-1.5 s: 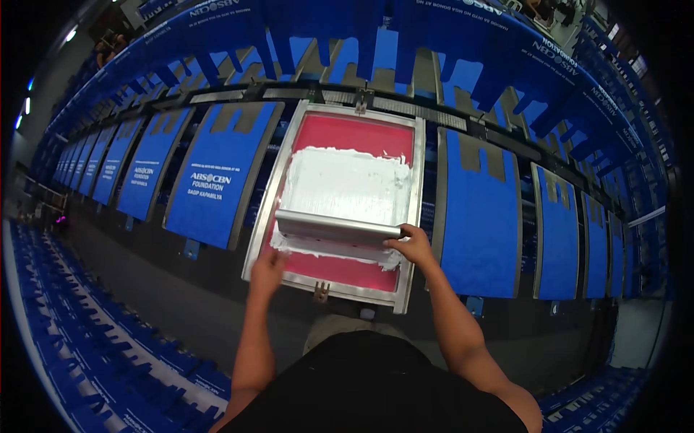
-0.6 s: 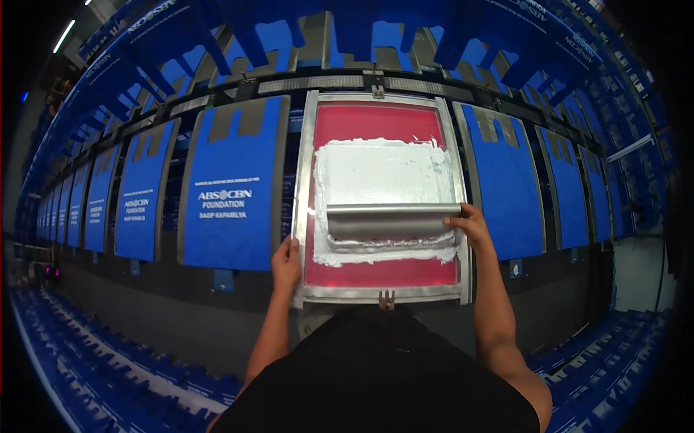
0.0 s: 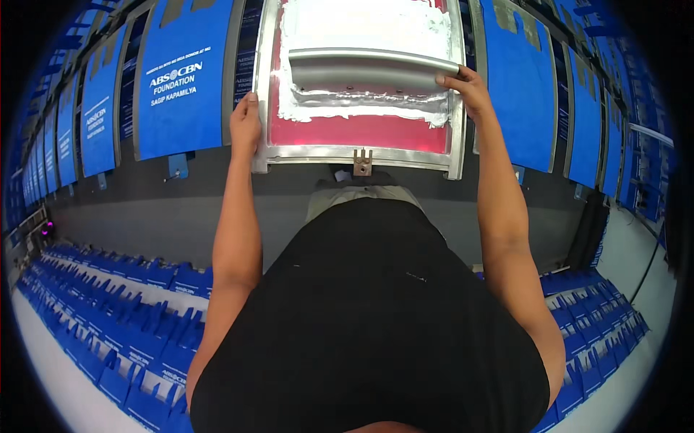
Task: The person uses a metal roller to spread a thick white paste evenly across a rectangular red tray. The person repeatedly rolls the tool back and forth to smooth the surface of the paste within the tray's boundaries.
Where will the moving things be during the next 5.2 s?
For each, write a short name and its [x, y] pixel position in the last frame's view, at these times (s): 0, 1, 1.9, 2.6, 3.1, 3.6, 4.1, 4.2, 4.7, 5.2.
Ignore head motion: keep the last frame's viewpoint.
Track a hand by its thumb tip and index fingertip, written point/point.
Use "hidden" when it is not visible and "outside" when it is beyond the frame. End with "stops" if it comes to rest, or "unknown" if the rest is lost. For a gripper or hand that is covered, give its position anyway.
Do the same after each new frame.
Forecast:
metal squeegee: [373, 67] [371, 31] [366, 103] [364, 50] [366, 88] [368, 115] outside outside outside [363, 111]
left hand: [253, 95]/[254, 94] [311, 37]/[308, 27] [307, 110]/[311, 94] [307, 59]/[308, 45] [304, 92]/[308, 75] [306, 116]/[314, 97] outside [315, 52]/[304, 51] [367, 175]/[363, 190] [364, 168]/[362, 180]
right hand: [438, 80]/[439, 70] [441, 51]/[431, 39] [432, 110]/[421, 94] [426, 64]/[416, 50] [431, 99]/[418, 84] [433, 121]/[421, 104] outside outside [401, 0]/outside [402, 119]/[392, 101]

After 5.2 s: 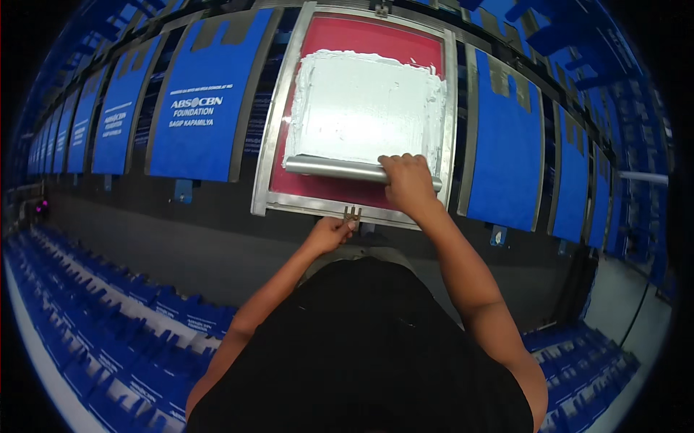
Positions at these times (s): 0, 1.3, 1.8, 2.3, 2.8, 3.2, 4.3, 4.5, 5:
metal squeegee: [361, 171] [364, 85] [363, 179] [371, 76] [370, 107] [364, 177] [366, 48] [357, 97] [369, 163]
left hand: [355, 224]/[352, 235] [315, 96]/[322, 83] [311, 189]/[313, 177] [328, 85]/[323, 75] [320, 111]/[322, 100] [308, 168]/[317, 154] [355, 232]/[351, 246] [358, 228]/[354, 245] [353, 221]/[348, 232]
right hand: [395, 182]/[388, 165] [418, 104]/[412, 97] [423, 195]/[415, 181] [422, 98]/[415, 88] [423, 125]/[414, 114] [422, 181]/[412, 168] [408, 59]/[395, 47] [405, 112]/[389, 97] [419, 181]/[420, 163]

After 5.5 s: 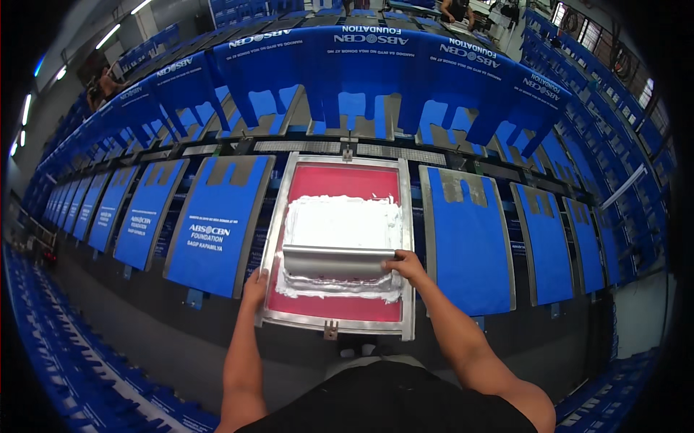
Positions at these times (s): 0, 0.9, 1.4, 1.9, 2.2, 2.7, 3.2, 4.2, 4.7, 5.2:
metal squeegee: [339, 260] [477, 274] [474, 271] [464, 276] [472, 269] [473, 272] [487, 293] [483, 306] [474, 230] [473, 232]
red printing screen with metal frame: [343, 241] [477, 255] [474, 256] [463, 252] [471, 251] stops
left hand: [261, 271]/[256, 268] [413, 291]/[402, 285] [413, 284]/[402, 281] [411, 290]/[401, 283] [413, 286]/[403, 282] [417, 288]/[402, 282] [455, 295]/[454, 288] [450, 320]/[454, 306] [448, 240]/[442, 230] [445, 241]/[443, 233]
right hand: [383, 266]/[385, 262] [512, 275]/[510, 269] [510, 272]/[507, 265] [505, 274]/[506, 267] [506, 272]/[503, 265] [505, 275]/[503, 268] [515, 294]/[510, 287] [514, 306]/[508, 296] [506, 240]/[498, 232] [503, 242]/[495, 234]

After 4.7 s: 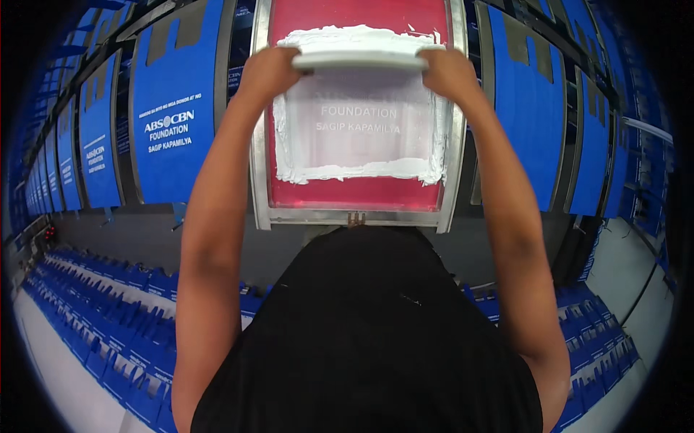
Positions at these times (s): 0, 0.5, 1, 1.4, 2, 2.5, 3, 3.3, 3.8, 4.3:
metal squeegee: [360, 61] [363, 64] [361, 83] [362, 184] [361, 18] [353, 28] [362, 182] [369, 153] [391, 120] [390, 139]
red printing screen with metal frame: [360, 97] [360, 97] [360, 97] [360, 97] [360, 97] [363, 101] [360, 92] [363, 105] [375, 102] [382, 108]
left hand: [305, 81]/[297, 65] [301, 83]/[300, 70] [305, 100]/[302, 83] [302, 186]/[310, 169] [307, 123]/[289, 110] [364, 233]/[360, 244] [364, 222]/[360, 234] [352, 218]/[336, 226] [269, 167]/[259, 157] [280, 168]/[273, 158]
right hand: [435, 84]/[422, 67] [430, 87]/[417, 70] [431, 104]/[418, 85] [426, 189]/[415, 168] [441, 34]/[423, 17] [406, 40]/[388, 23] [401, 192]/[393, 171] [441, 172]/[446, 153] [454, 140]/[454, 125] [451, 154]/[452, 141]

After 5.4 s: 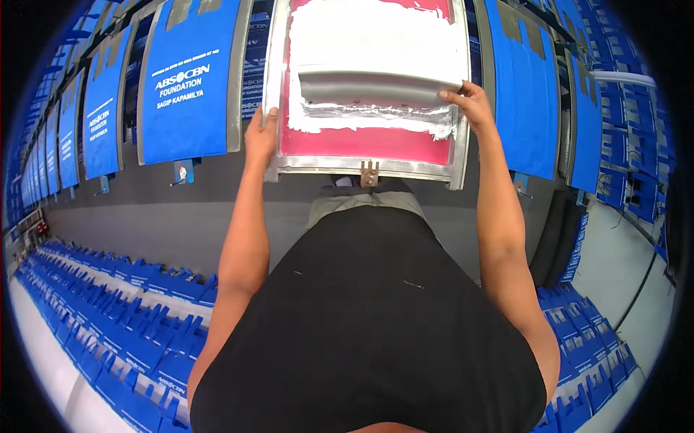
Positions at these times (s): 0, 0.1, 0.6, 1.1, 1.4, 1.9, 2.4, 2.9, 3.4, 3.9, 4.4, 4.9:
metal squeegee: [378, 86] [381, 94] [377, 35] [376, 139] [376, 156] [375, 101] [375, 39] [377, 19] [377, 37] [366, 3] [359, 18] [377, 111]
left hand: [273, 111]/[264, 106] [279, 115]/[259, 102] [315, 43]/[317, 29] [317, 145]/[318, 131] [315, 156]/[321, 139] [307, 98]/[305, 82] [323, 54]/[313, 41] [329, 31]/[317, 20] [326, 45]/[320, 34] [355, 167]/[343, 176] [378, 186]/[373, 205] [372, 179]/[365, 193]
right hand: [441, 94]/[442, 86] [443, 107]/[445, 94] [443, 57]/[434, 46] [444, 145]/[434, 131] [439, 154]/[429, 138] [445, 106]/[435, 89] [445, 63]/[432, 48] [439, 41]/[429, 29] [439, 57]/[428, 45] [434, 16]/[422, 3] [416, 37]/[397, 20] [429, 127]/[428, 103]

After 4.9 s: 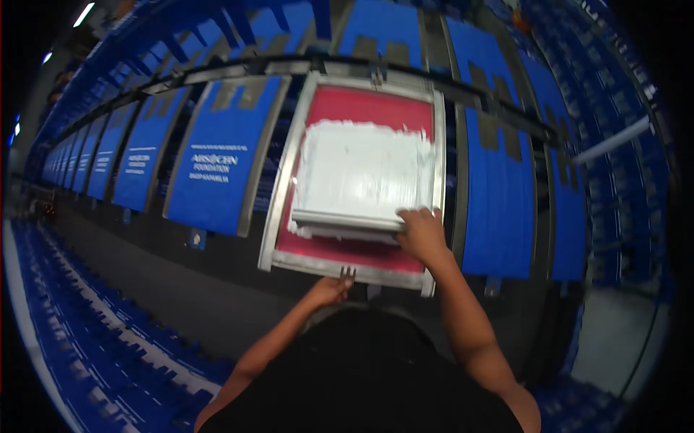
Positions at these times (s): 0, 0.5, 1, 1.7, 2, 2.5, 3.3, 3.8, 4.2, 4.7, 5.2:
metal squeegee: [358, 222] [361, 196] [376, 205] [366, 200] [370, 205] [373, 218] [364, 162] [358, 246] [365, 189] [361, 235] [358, 242]
red printing screen with metal frame: [361, 179] [355, 185] [367, 180] [362, 188] [365, 193] [366, 181] stops
left hand: [351, 280]/[346, 293] [274, 205]/[263, 202] [282, 211]/[279, 205] [283, 203]/[276, 199] [287, 207]/[280, 202] [289, 212]/[280, 200] [324, 168]/[329, 154] [313, 251]/[317, 238] [322, 190]/[325, 183] [318, 232]/[324, 220] [312, 236]/[319, 225]
right hand: [400, 237]/[401, 216] [412, 210]/[413, 200] [422, 217]/[424, 207] [414, 209]/[417, 199] [416, 215]/[420, 206] [415, 230]/[420, 216] [408, 177]/[404, 167] [407, 260]/[402, 246] [409, 202]/[404, 191] [410, 243]/[402, 226] [409, 248]/[400, 233]

